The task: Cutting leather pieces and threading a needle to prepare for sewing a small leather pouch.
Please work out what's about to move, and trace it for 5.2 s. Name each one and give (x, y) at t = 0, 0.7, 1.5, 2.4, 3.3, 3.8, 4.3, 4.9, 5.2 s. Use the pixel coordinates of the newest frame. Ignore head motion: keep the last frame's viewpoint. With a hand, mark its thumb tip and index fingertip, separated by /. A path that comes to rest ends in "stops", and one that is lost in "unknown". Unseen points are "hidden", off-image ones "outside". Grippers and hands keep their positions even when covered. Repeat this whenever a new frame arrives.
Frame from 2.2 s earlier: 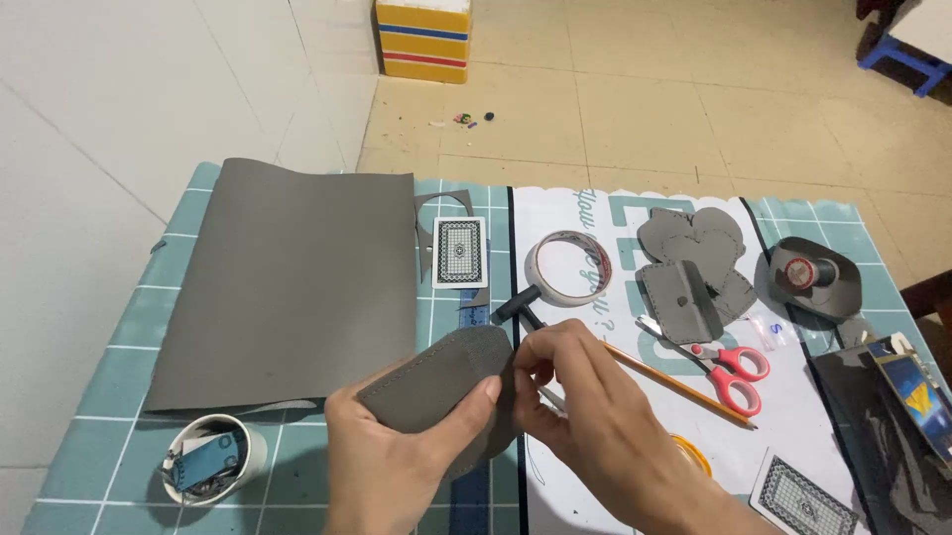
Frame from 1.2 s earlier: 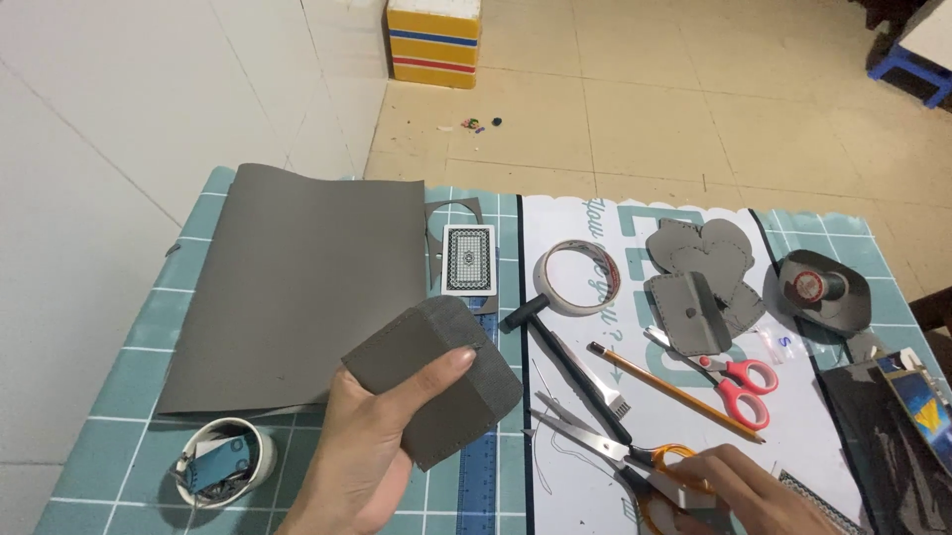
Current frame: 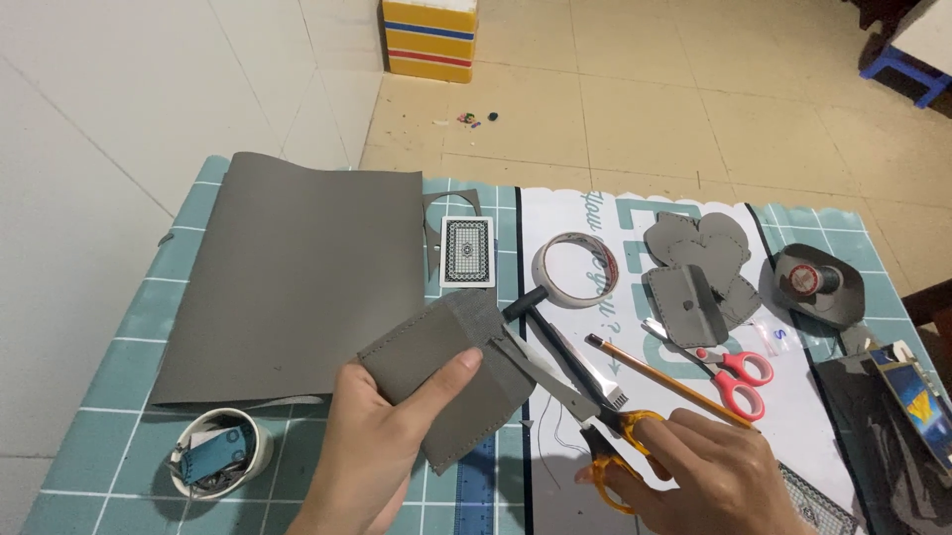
small gray leather pouch: (449, 374) (449, 376) (441, 368) (444, 396) (451, 397) (451, 387) (460, 376) (427, 361) (425, 360)
orange-handled scissors: (592, 419) (593, 424) (644, 418) (621, 486) (625, 496) (634, 486) (641, 479) (694, 444) (701, 443)
left hand: (481, 331)/(481, 333) (481, 341)/(469, 330) (506, 384)/(482, 359) (518, 460)/(511, 452) (523, 460)/(522, 457) (525, 452)/(517, 449) (523, 446)/(512, 426) (473, 351)/(447, 319) (473, 350)/(441, 317)
right hand: (601, 466)/(634, 449) (604, 467)/(625, 461) (629, 467)/(607, 461) (644, 509)/(676, 519) outside/(656, 533) unknown

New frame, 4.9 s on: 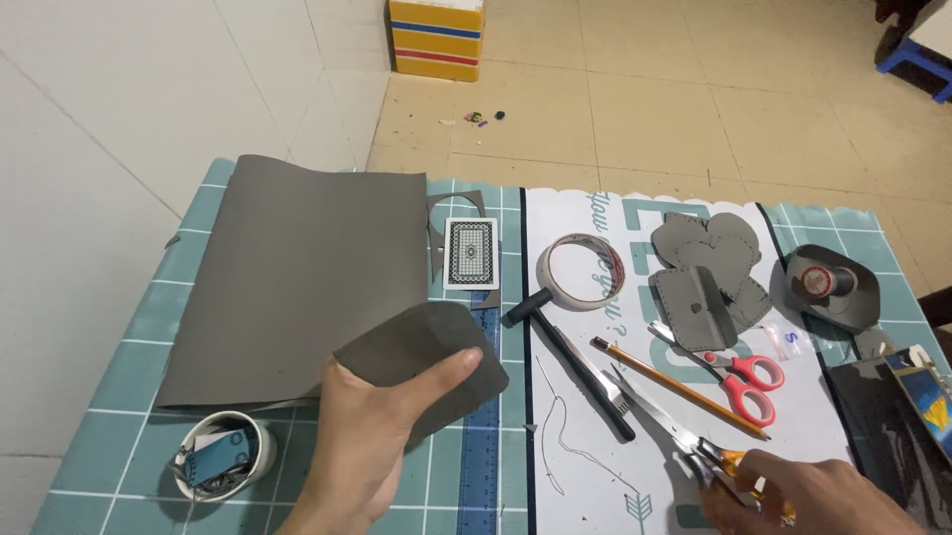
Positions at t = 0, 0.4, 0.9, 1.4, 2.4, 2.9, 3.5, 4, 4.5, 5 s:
small gray leather pouch: (424, 364) (422, 363) (434, 367) (436, 371) (449, 362) (451, 394) (440, 395) stops
sewing needle: hidden hidden hidden hidden hidden (566, 344) (503, 350) (411, 283) stops
left hand: (471, 353)/(445, 321) (470, 353)/(439, 319) (476, 352)/(470, 335) (472, 344)/(462, 345) (478, 357)/(427, 288) (446, 352)/(432, 321) (509, 379)/(516, 374) (423, 313)/(436, 307) (418, 314)/(432, 306) (416, 308)/(430, 301)
right hand: (714, 509)/(741, 503) (677, 477)/(684, 453) (500, 371)/(497, 353) (510, 367)/(505, 351) (568, 378)/(576, 394) (566, 353)/(574, 372) (514, 360)/(514, 371) (475, 387)/(495, 344) (472, 382)/(511, 346) (490, 353)/(481, 361)

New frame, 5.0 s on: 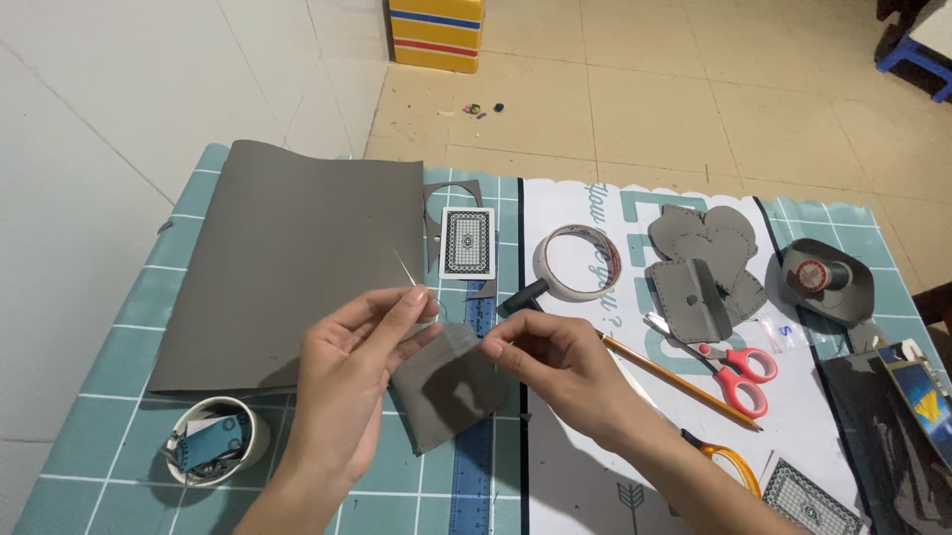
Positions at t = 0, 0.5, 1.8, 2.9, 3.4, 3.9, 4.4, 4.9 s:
sewing needle: (409, 275) (414, 274) (413, 287) (388, 270) (382, 265) (371, 258) (369, 270) (367, 276)
left hand: (417, 298)/(430, 292) (427, 306)/(439, 296) (426, 302)/(434, 315) (408, 292)/(421, 300) (402, 290)/(414, 293) (404, 290)/(399, 299) (401, 293)/(392, 297) (397, 300)/(399, 307)
right hand: (490, 345)/(481, 352) (484, 356)/(484, 358) (486, 361)/(489, 358) (480, 386)/(489, 385) (478, 393)/(488, 390) (473, 384)/(467, 385) (484, 356)/(442, 386) (444, 414)/(463, 397)

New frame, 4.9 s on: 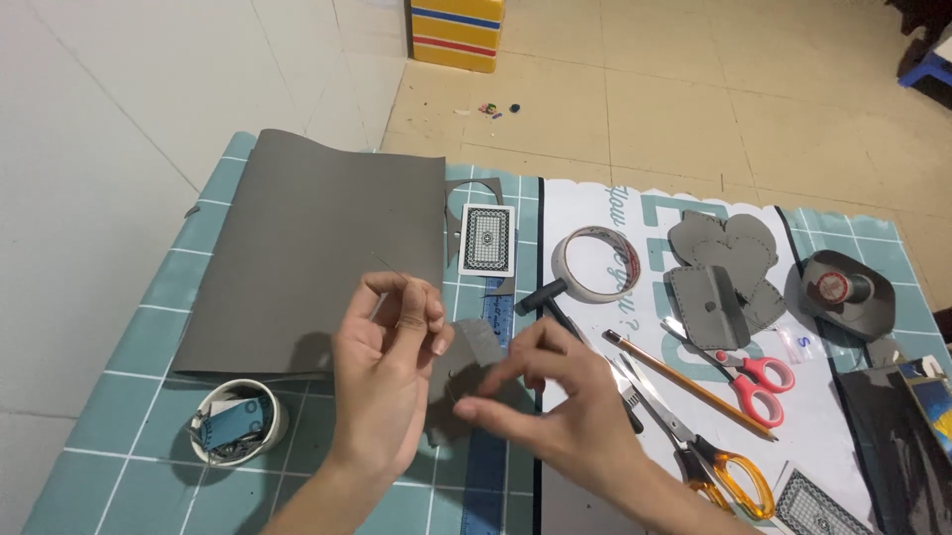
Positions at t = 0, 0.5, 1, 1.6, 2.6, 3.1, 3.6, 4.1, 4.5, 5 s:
sewing needle: (393, 266) (393, 264) (409, 264) (401, 251) (490, 291) (599, 415) (595, 468) (591, 506) (628, 514) (628, 514)
spool of dark thread: (842, 287) (842, 287) (842, 287) (842, 287) (842, 287) (842, 287) (846, 285) (822, 243) (707, 285) (663, 307)
left hand: (421, 291)/(423, 298) (419, 287)/(422, 293) (428, 289)/(436, 295) (420, 279)/(429, 281) (485, 314)/(483, 306) (571, 437)/(578, 416) (570, 488)/(580, 462) (571, 531)/(574, 498) (672, 402)/(634, 320) (651, 359)/(651, 360)
right hand: (464, 406)/(482, 390) (482, 374)/(485, 356) (478, 380)/(455, 397) (488, 375)/(485, 399) (678, 450)/(676, 445) (799, 416)/(809, 395) (847, 279)/(889, 295) (871, 264)/(836, 258) (765, 308)/(709, 305) (712, 325)/(671, 323)

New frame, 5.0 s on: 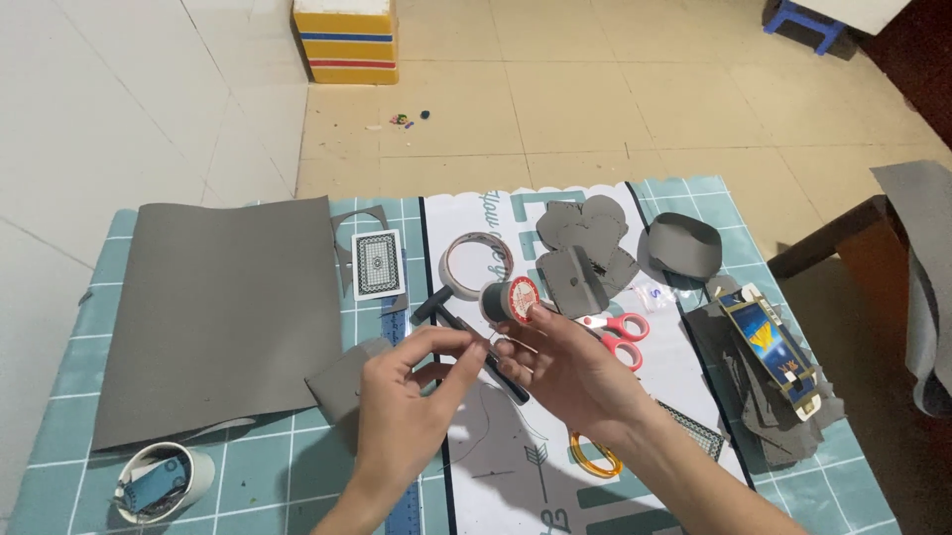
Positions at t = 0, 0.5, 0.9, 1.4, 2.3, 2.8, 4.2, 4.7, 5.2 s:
spool of dark thread: (510, 300) (528, 350) (516, 381) (491, 407) (486, 403) (510, 402) (630, 402) stops
left hand: (481, 350)/(485, 350) (483, 380)/(485, 375) (493, 387)/(502, 375) (476, 385)/(476, 365) (477, 429)/(457, 408) (441, 403)/(440, 409) (385, 439)/(383, 436) (463, 463)/(458, 460) (475, 489)/(475, 459)
right hand: (533, 311)/(510, 314) (551, 370)/(527, 357) (535, 402)/(506, 362) (509, 424)/(488, 380) (499, 429)/(493, 376) (502, 434)/(510, 375) (659, 422)/(649, 362) (478, 468)/(471, 460) (563, 402)/(561, 410)

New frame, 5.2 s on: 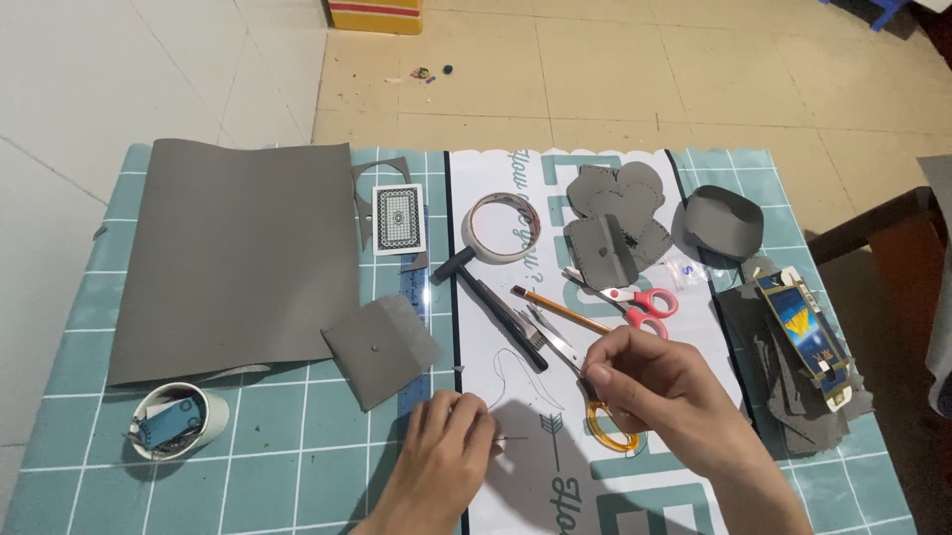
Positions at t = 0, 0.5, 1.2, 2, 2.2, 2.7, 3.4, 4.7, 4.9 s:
sewing needle: (510, 438) (490, 404) (463, 358) (462, 301) (434, 285) (475, 309) (480, 315) (489, 321) (515, 331)
left hand: (488, 453)/(490, 424) (503, 463)/(496, 447) (426, 348)/(435, 361) (464, 303)/(471, 290) (437, 293)/(448, 289) (471, 328)/(478, 310) (475, 332)/(485, 313) (490, 339)/(491, 321) (516, 346)/(518, 329)
right hand: (592, 374)/(589, 382) (562, 378)/(562, 390) (474, 374)/(477, 371) (487, 313)/(479, 309) (484, 299)/(479, 298) (494, 308)/(496, 310) (495, 312)/(505, 310) (505, 323)/(500, 306) (529, 334)/(524, 324)

